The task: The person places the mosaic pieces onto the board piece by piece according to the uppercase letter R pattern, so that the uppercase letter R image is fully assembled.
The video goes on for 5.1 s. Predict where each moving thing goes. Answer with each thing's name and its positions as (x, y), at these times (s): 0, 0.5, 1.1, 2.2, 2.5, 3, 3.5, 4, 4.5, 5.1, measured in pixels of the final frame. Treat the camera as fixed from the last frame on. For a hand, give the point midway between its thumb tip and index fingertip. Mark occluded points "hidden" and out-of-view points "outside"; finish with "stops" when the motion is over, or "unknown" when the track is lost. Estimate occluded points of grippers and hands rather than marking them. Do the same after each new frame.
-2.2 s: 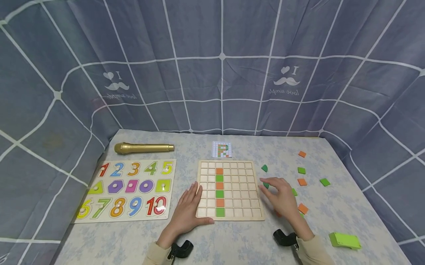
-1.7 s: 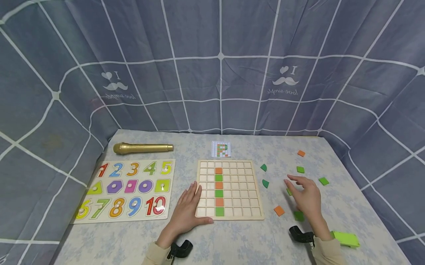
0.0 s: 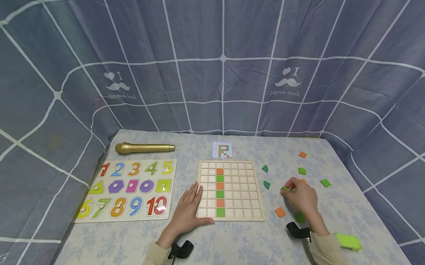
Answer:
light green square tile: (286, 189) (240, 173) (227, 171) stops
right hand: (282, 191) (239, 174) (225, 171) (228, 171) (244, 165) (277, 162) (295, 169) (301, 178) (302, 183) (291, 176)

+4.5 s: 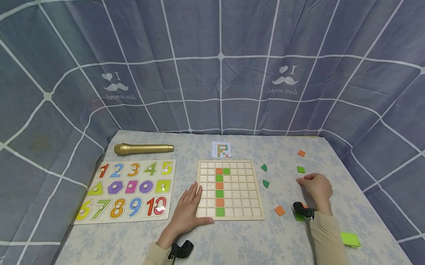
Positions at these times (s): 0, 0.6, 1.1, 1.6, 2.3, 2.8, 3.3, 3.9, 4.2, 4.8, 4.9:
orange square tile: (300, 182) (296, 175) (254, 165) (236, 170) stops
right hand: (301, 182) (290, 175) (250, 167) (233, 169) (232, 170) (232, 171) (233, 169) (253, 159) (261, 159) (263, 166) (263, 166)

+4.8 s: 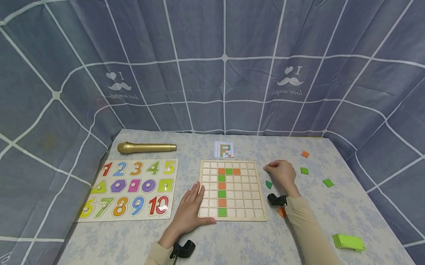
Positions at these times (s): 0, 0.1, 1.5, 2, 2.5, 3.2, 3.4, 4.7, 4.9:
dark green quarter-circle tile: (266, 169) (266, 170) (243, 172) stops
right hand: (266, 167) (266, 167) (241, 172) (242, 173) (252, 165) (296, 159) (301, 163) (302, 174) (298, 173)

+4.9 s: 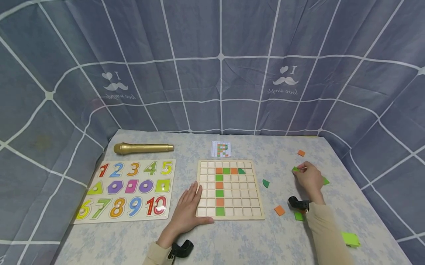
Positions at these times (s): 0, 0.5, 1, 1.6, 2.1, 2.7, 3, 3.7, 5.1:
light green square tile: (296, 169) (254, 173) (243, 177) stops
dark green quarter-circle tile: (266, 183) (266, 183) (266, 183) (266, 183) (266, 183) (266, 183) (266, 183) (267, 184) (250, 180)
right hand: (294, 171) (254, 175) (243, 177) (241, 178) (240, 179) (248, 173) (257, 172) (263, 179) (248, 182)

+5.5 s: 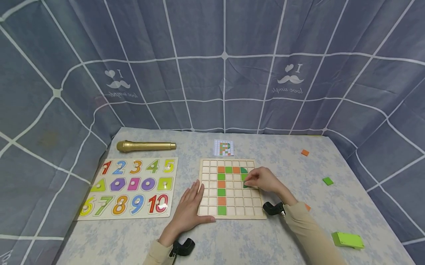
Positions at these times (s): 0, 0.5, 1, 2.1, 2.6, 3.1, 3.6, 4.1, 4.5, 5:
right hand: (243, 184) (242, 184) (243, 184) (268, 185) (298, 178) (323, 179) (328, 181) stops

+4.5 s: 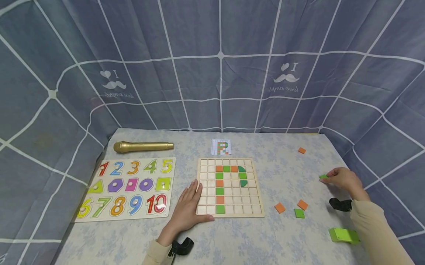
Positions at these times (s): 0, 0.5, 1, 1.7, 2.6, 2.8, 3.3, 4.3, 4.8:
light green square tile: (323, 177) (323, 176) (297, 172) (237, 178) (227, 183) stops
right hand: (324, 181) (322, 179) (295, 170) (233, 178) (225, 184) (225, 184) (226, 185) (285, 143) (300, 143)

